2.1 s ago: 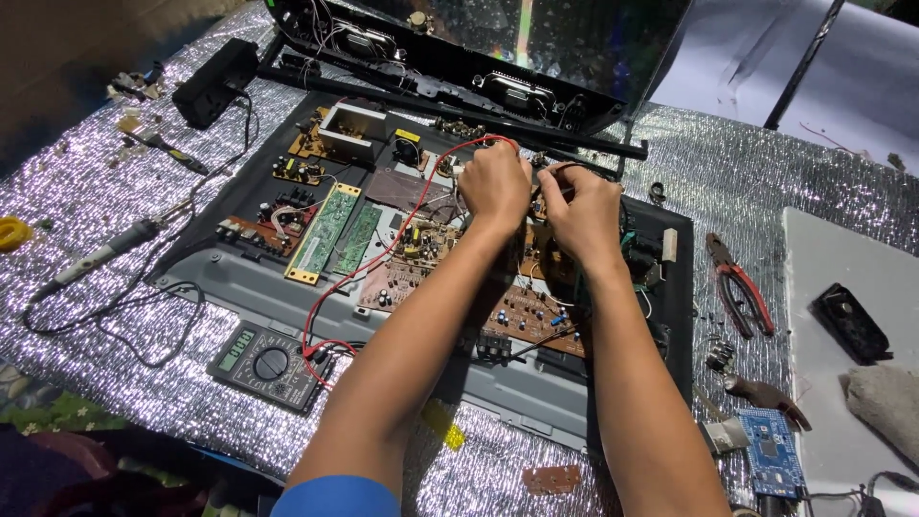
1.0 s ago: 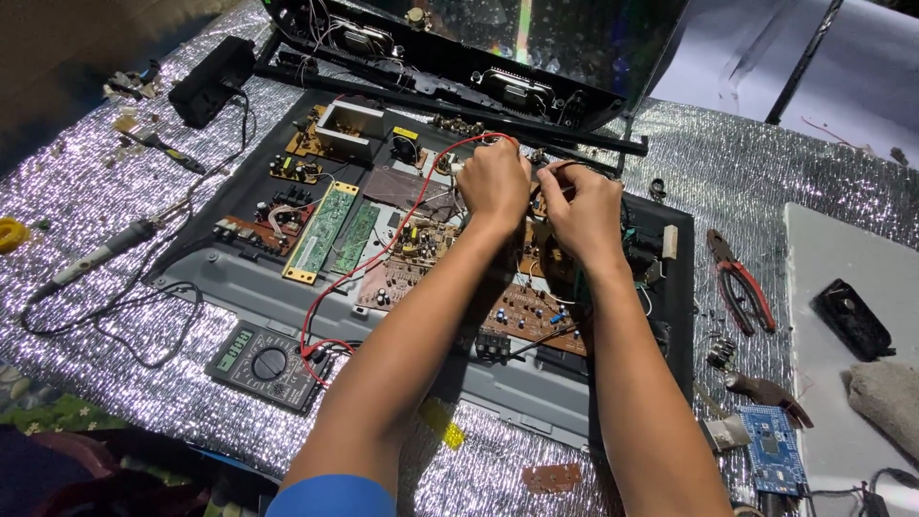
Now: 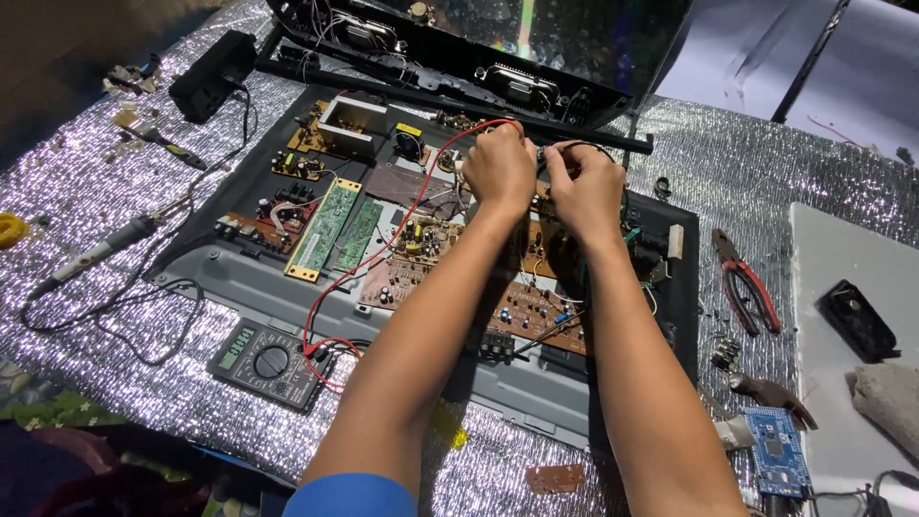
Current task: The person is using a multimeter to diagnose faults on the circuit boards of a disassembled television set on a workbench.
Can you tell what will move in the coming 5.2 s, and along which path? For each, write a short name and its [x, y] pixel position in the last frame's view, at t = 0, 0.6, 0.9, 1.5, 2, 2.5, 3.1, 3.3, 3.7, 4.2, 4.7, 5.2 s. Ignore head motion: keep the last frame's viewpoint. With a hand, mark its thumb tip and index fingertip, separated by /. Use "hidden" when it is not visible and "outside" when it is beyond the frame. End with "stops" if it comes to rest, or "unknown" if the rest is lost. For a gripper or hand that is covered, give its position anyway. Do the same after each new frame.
red multimeter probe: [521, 134] [512, 143] [516, 142] [493, 124] [492, 136] [500, 141] [509, 167] [510, 167] [511, 169] stops
left hand: [523, 146]/[523, 150] [522, 157]/[518, 164] [536, 146]/[525, 159] [501, 121]/[496, 135] [507, 139]/[502, 150] [510, 143]/[506, 150] [507, 155]/[506, 159] [507, 151]/[506, 156] [506, 152]/[504, 155] [505, 151]/[507, 157] [513, 152]/[512, 160] [514, 154]/[513, 162]

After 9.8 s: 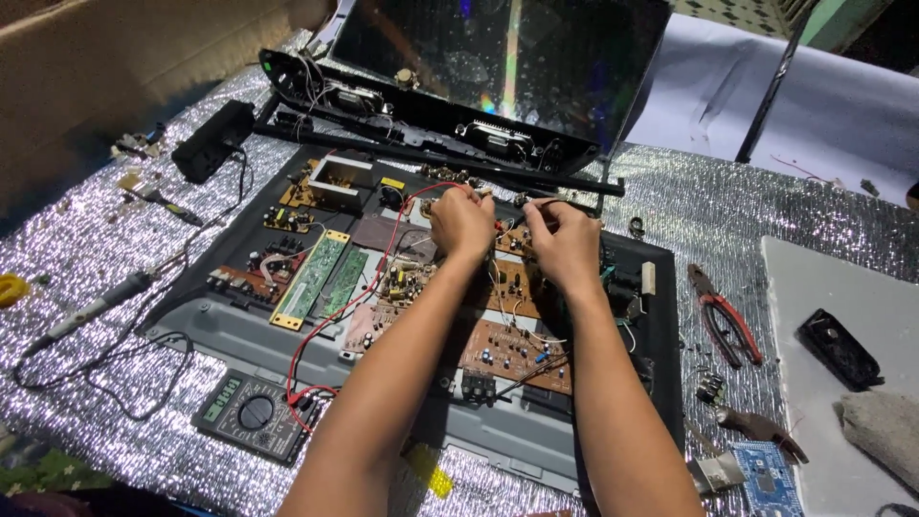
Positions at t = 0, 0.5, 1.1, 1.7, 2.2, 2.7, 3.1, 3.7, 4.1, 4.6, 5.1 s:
red multimeter probe: [495, 223] [489, 220] [490, 220] [482, 222] [484, 225] [483, 225] [483, 226] [484, 226] [484, 226] [475, 221] [460, 201]
left hand: [488, 206]/[487, 214] [483, 204]/[483, 211] [481, 210]/[483, 217] [474, 213]/[476, 219] [474, 215]/[476, 220] [475, 216]/[478, 221] [472, 217]/[475, 221] [471, 214]/[475, 219] stops
right hand: [526, 211]/[526, 214] [523, 209]/[524, 211] [525, 211]/[523, 217] [526, 211]/[525, 214] [525, 211]/[524, 214] [523, 211]/[524, 213] [524, 212]/[524, 214] [526, 212]/[526, 213] [528, 211]/[528, 213] [545, 192]/[538, 199] [509, 204]/[509, 211]

